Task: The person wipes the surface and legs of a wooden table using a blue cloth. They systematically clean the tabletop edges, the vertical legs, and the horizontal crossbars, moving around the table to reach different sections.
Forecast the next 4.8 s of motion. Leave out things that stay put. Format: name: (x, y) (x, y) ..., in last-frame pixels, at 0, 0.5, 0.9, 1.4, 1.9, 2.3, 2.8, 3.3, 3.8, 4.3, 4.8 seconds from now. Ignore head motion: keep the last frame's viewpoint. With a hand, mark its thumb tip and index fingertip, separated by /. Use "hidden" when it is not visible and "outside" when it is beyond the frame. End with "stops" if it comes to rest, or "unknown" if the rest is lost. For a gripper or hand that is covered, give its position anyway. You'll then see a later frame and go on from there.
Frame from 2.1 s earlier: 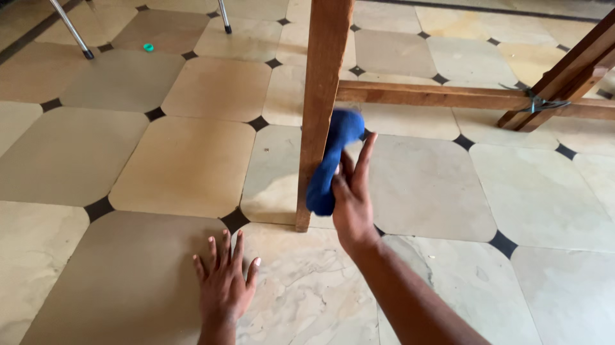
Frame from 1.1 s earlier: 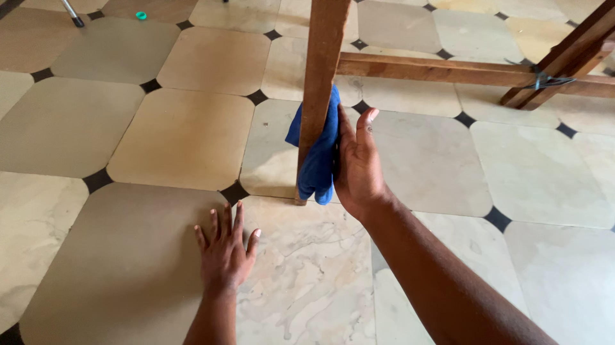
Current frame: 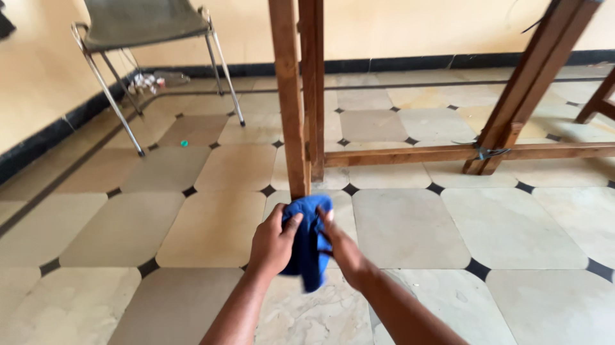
blue cloth: (308, 238) (329, 224) (361, 264) (385, 268) (340, 219) (328, 202) (339, 180) (318, 119) (265, 71) (274, 106) (276, 102)
left hand: (301, 213)/(292, 214) (314, 172)/(318, 186) (373, 175)/(348, 182) (393, 163)/(364, 190) (334, 130)/(323, 152) (330, 140)/(315, 152) (331, 110)/(317, 122) (330, 68)/(317, 74) (181, 85)/(163, 40) (183, 113)/(163, 69) (213, 149)/(196, 114)
right hand: (331, 212)/(317, 206) (327, 249)/(351, 190) (332, 311)/(397, 185) (434, 244)/(424, 164) (343, 219)/(355, 166) (334, 204)/(334, 149) (384, 178)/(360, 132) (327, 104)/(336, 80) (298, 14)/(289, 35) (299, 60)/(293, 60) (306, 59)/(285, 53)

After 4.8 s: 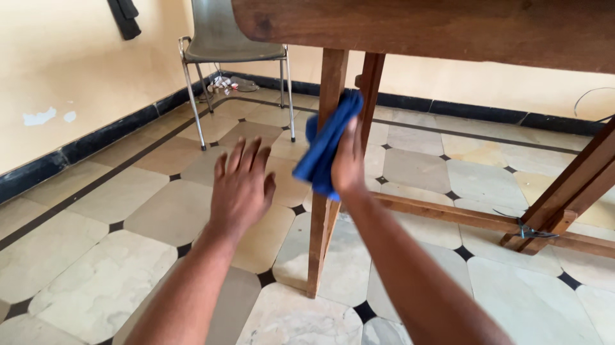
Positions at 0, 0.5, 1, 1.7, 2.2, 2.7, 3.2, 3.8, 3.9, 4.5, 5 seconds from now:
blue cloth: (326, 147) (318, 244) (322, 266) (329, 266) (334, 255) (334, 235) (335, 214) (333, 223) (333, 236) (335, 244) (332, 225)
left hand: (270, 175)/(264, 148) (283, 236)/(279, 213) (281, 257)/(278, 232) (290, 271)/(284, 249) (305, 310)/(288, 276) stops
right hand: (355, 121)/(341, 108) (336, 225)/(325, 216) (335, 250)/(332, 238) (339, 252)/(329, 251) (328, 249)/(327, 236) (322, 231)/(325, 217) (324, 207)/(327, 197) (324, 221)/(328, 207) (324, 233)/(327, 218) (326, 236)/(336, 222) (330, 219)/(337, 205)

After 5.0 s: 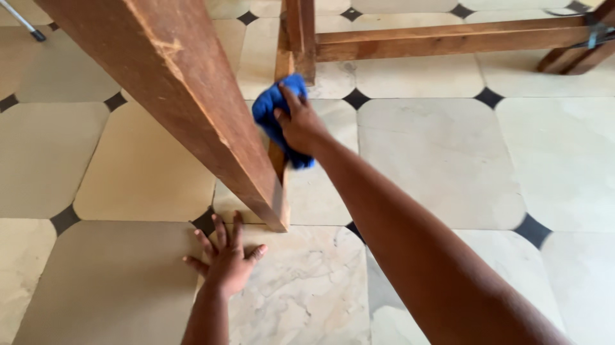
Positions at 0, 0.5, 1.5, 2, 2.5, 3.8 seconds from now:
blue cloth: (283, 120) (326, 281) (426, 121) (386, 49) (381, 55) (430, 45)
left hand: (266, 248)/(237, 214) (292, 267)/(278, 239) (328, 153)/(316, 135) (322, 137)/(298, 121) (307, 130)/(300, 129) (304, 125)/(289, 112)
right hand: (276, 112)/(284, 84) (318, 255)/(306, 235) (434, 107)/(433, 82) (358, 44)/(364, 22) (359, 22)/(368, 25) (407, 68)/(405, 18)

